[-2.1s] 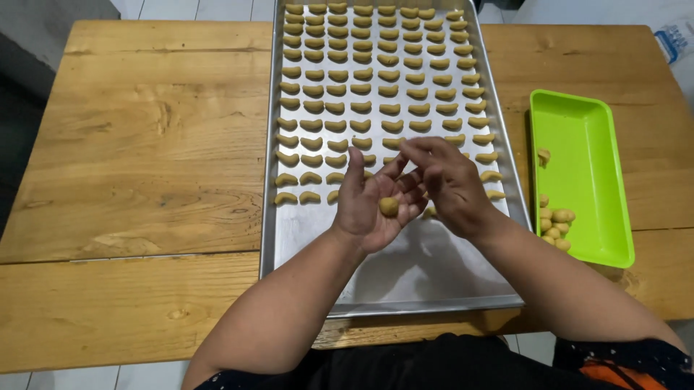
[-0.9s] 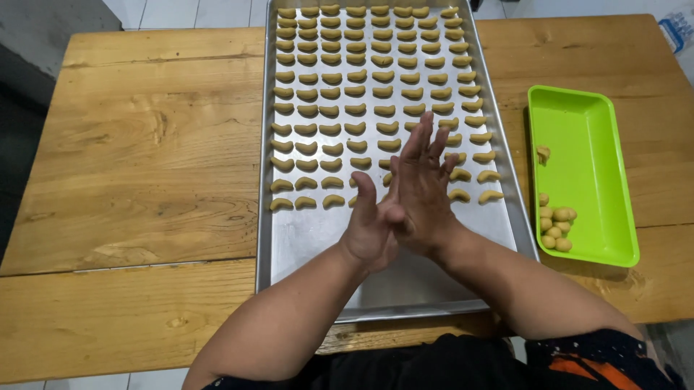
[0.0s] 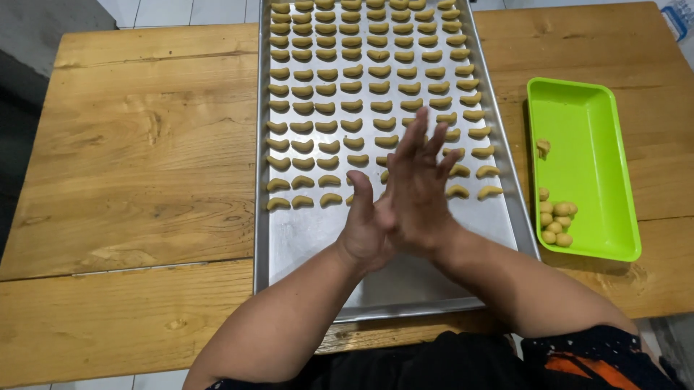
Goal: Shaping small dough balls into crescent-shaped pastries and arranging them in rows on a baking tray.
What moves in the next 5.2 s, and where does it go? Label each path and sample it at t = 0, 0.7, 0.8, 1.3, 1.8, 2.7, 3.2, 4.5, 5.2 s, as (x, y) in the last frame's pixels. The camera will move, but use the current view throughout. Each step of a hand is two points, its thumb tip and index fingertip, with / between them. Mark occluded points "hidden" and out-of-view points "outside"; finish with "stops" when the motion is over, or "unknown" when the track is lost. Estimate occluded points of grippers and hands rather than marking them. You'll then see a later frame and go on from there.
left hand: (334, 154)/(430, 123) (332, 175)/(419, 133) (336, 176)/(407, 162) (337, 163)/(420, 135) (322, 172)/(386, 146) (325, 184)/(405, 136) (327, 169)/(402, 133) (320, 166)/(409, 131) (328, 154)/(408, 129)
right hand: (371, 208)/(411, 127) (362, 218)/(395, 144) (386, 200)/(417, 118) (376, 215)/(406, 122) (361, 263)/(380, 149) (368, 296)/(384, 172) (365, 268)/(385, 156) (379, 236)/(386, 147) (339, 231)/(385, 141)

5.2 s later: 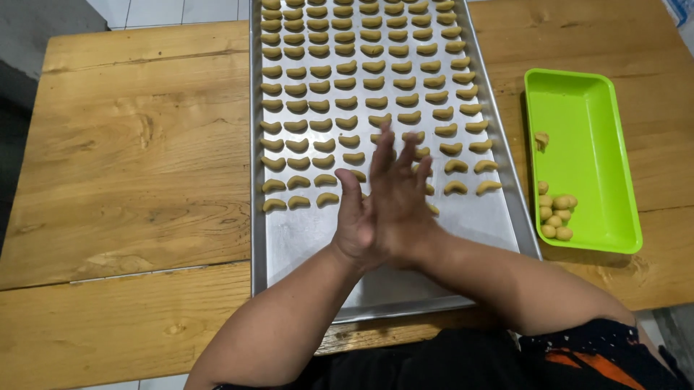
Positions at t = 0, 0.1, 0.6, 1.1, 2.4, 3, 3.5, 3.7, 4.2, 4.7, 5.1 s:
left hand: (325, 153)/(405, 127) (325, 166)/(390, 145) (334, 163)/(396, 141) (316, 162)/(391, 125) (325, 170)/(408, 123) (336, 184)/(388, 140) (333, 181)/(383, 136) (333, 190)/(381, 137) (341, 205)/(384, 134) (350, 232)/(393, 134) (316, 168)/(381, 143)
right hand: (337, 231)/(383, 139) (353, 274)/(375, 160) (363, 224)/(385, 131) (376, 222)/(375, 138) (391, 221)/(408, 127) (373, 268)/(396, 145) (366, 300)/(376, 166) (391, 209)/(414, 113) (365, 211)/(407, 124) (382, 214)/(405, 122) (401, 202)/(396, 126)

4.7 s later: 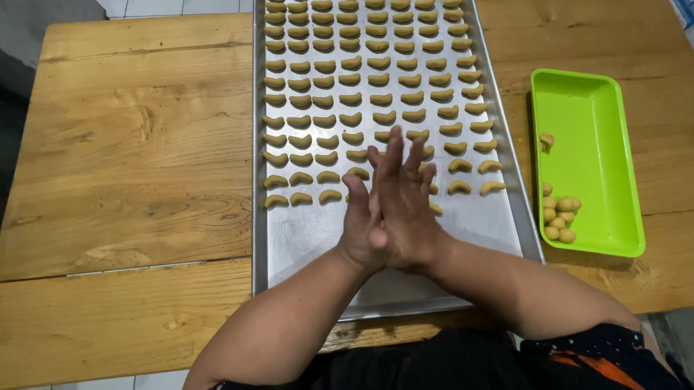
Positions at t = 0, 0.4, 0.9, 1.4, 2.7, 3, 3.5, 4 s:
yellow dough piece: hidden (382, 209) (392, 218) (400, 214) (359, 214) (359, 212) (359, 212) (371, 214)
left hand: (355, 233)/(399, 134) (320, 167)/(385, 142) (345, 170)/(375, 138) (377, 176)/(400, 146) (337, 230)/(335, 225) (335, 224)/(334, 222) (332, 219)/(336, 219) (371, 224)/(372, 205)
right hand: (387, 214)/(411, 121) (407, 203)/(402, 125) (391, 226)/(383, 208) (401, 221)/(394, 208) (367, 218)/(363, 208) (368, 216)/(366, 201) (375, 218)/(370, 214) (421, 210)/(407, 204)

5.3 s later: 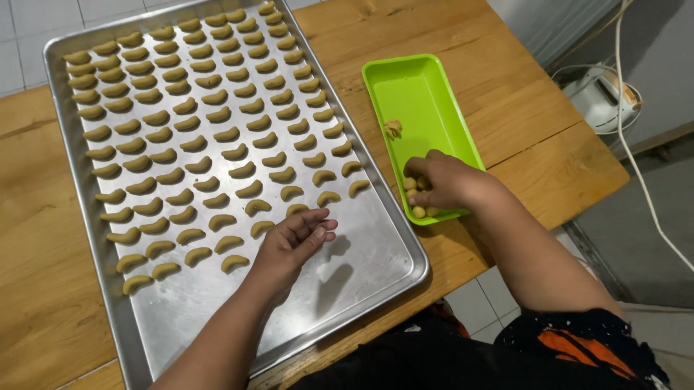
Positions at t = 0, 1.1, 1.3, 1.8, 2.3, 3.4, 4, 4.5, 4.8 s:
bunch of dough balls: (415, 190) (263, 299) stops
small dough ball: (419, 211) (419, 211) (419, 211) (421, 211) (268, 292) stops
left hand: (324, 232)/(329, 212) (213, 198)/(227, 177) (232, 202)/(244, 183) (189, 196)/(209, 181) (188, 195)/(213, 178) (121, 248)/(209, 221) (116, 244)/(223, 160) (141, 237)/(240, 171) (89, 252)/(202, 161)
right hand: (414, 202)/(407, 174) (321, 242)/(308, 234) (425, 198)/(417, 179) (423, 213)/(427, 214) (287, 275)/(275, 268) (206, 364)/(140, 254) (217, 255)/(211, 144) (200, 273)/(197, 157) (215, 260)/(214, 160)

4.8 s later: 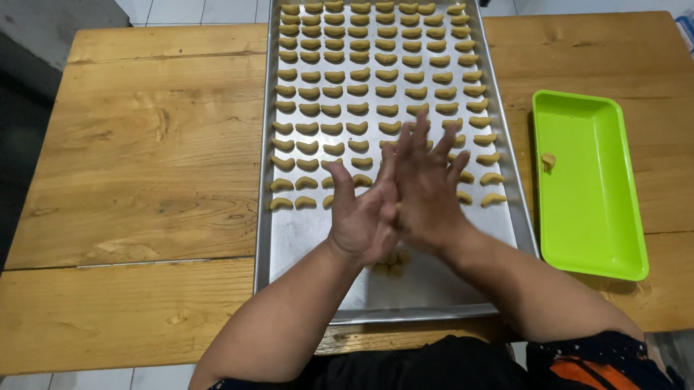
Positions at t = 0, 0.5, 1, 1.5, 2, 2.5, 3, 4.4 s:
left hand: (313, 163)/(411, 123) (330, 170)/(405, 150) (335, 164)/(404, 127) (342, 215)/(410, 127) (334, 171)/(409, 138) (331, 157)/(411, 144) (319, 162)/(406, 132) (327, 161)/(410, 133)
right hand: (376, 211)/(407, 127) (419, 206)/(414, 112) (388, 212)/(410, 118) (386, 212)/(408, 123) (362, 273)/(384, 152) (358, 269)/(376, 162) (356, 230)/(388, 149) (375, 199)/(412, 126)

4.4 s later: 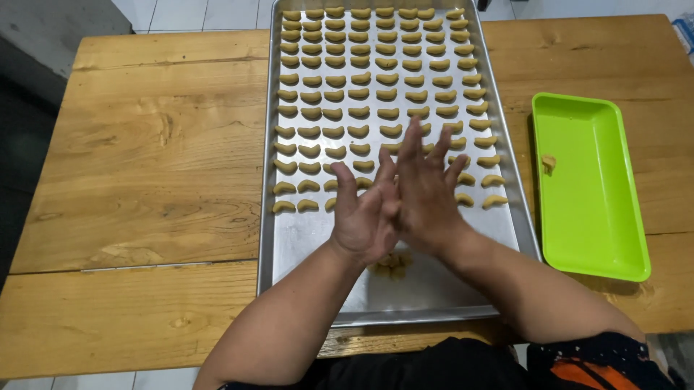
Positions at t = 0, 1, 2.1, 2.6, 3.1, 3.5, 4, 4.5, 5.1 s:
left hand: (331, 163)/(413, 136) (334, 163)/(407, 130) (314, 166)/(413, 135) (329, 170)/(413, 139) (332, 170)/(415, 129) (331, 172)/(409, 133) (335, 173)/(410, 136) (338, 183)/(398, 143) (344, 161)/(416, 133)
right hand: (378, 201)/(414, 128) (365, 260)/(388, 152) (388, 216)/(410, 129) (393, 202)/(418, 117) (360, 214)/(401, 135) (382, 215)/(413, 125) (355, 221)/(380, 144) (379, 227)/(407, 139) (376, 217)/(400, 127)

